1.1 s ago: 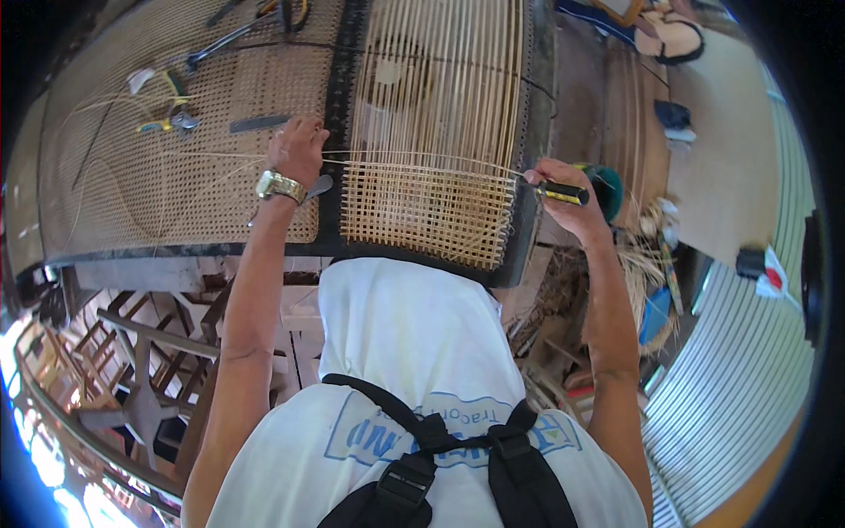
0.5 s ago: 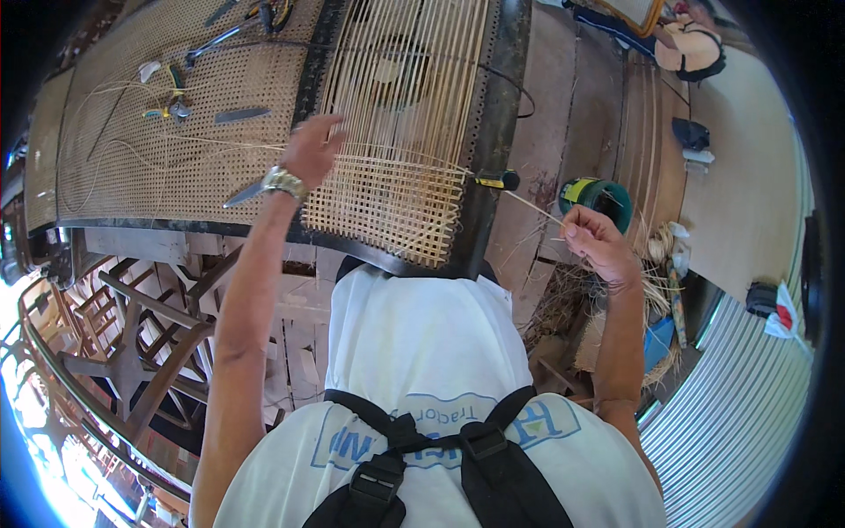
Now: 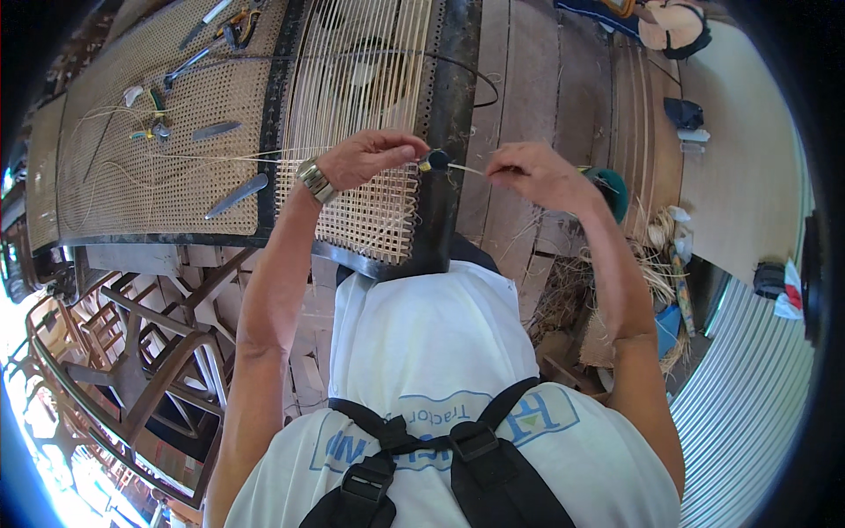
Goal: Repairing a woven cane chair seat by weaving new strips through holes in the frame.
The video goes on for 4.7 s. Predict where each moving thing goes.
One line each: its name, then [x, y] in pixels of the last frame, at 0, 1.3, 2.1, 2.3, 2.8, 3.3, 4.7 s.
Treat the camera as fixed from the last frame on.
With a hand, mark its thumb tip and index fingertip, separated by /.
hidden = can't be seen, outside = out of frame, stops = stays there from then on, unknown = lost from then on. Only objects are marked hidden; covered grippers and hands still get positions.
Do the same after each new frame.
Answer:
thin pale cane strip: [466, 169] [387, 140] [419, 102] [419, 109] [415, 136] [414, 126] [416, 155]
left hand: [411, 153]/[426, 148] [368, 131]/[377, 129] [396, 135]/[402, 130] [405, 137]/[408, 132] [401, 138]/[404, 137] [403, 138]/[406, 133] [410, 154]/[409, 149]
right hand: [498, 169]/[492, 164] [412, 133]/[403, 133] [443, 145]/[444, 139] [441, 140]/[439, 137] [452, 143]/[435, 138] [445, 152]/[431, 145] [480, 160]/[470, 155]

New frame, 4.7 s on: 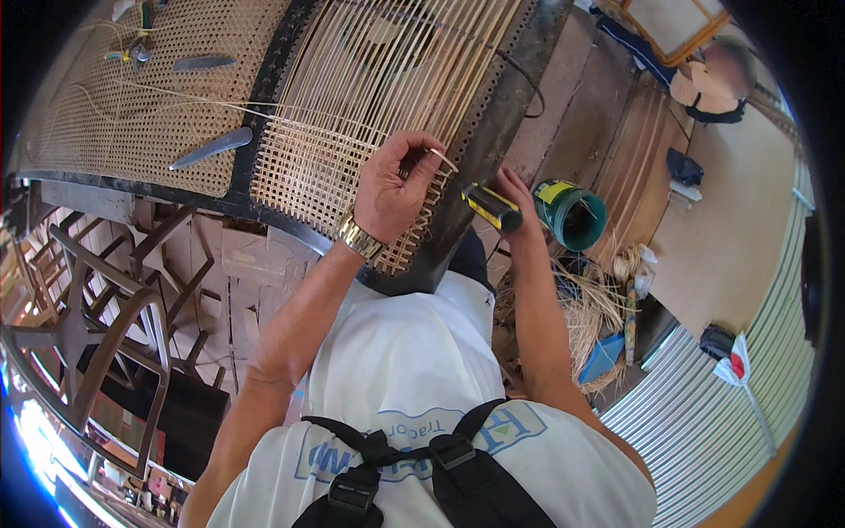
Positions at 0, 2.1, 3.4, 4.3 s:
thin pale cane strip: [444, 158] [421, 178] [406, 152] [385, 145]
left hand: [438, 156]/[437, 149] [413, 187]/[400, 170] [421, 187]/[423, 162] [409, 185]/[396, 156]
right hand: [496, 172]/[485, 161] [476, 154]/[455, 148] [439, 169]/[425, 145] [458, 108]/[440, 104]

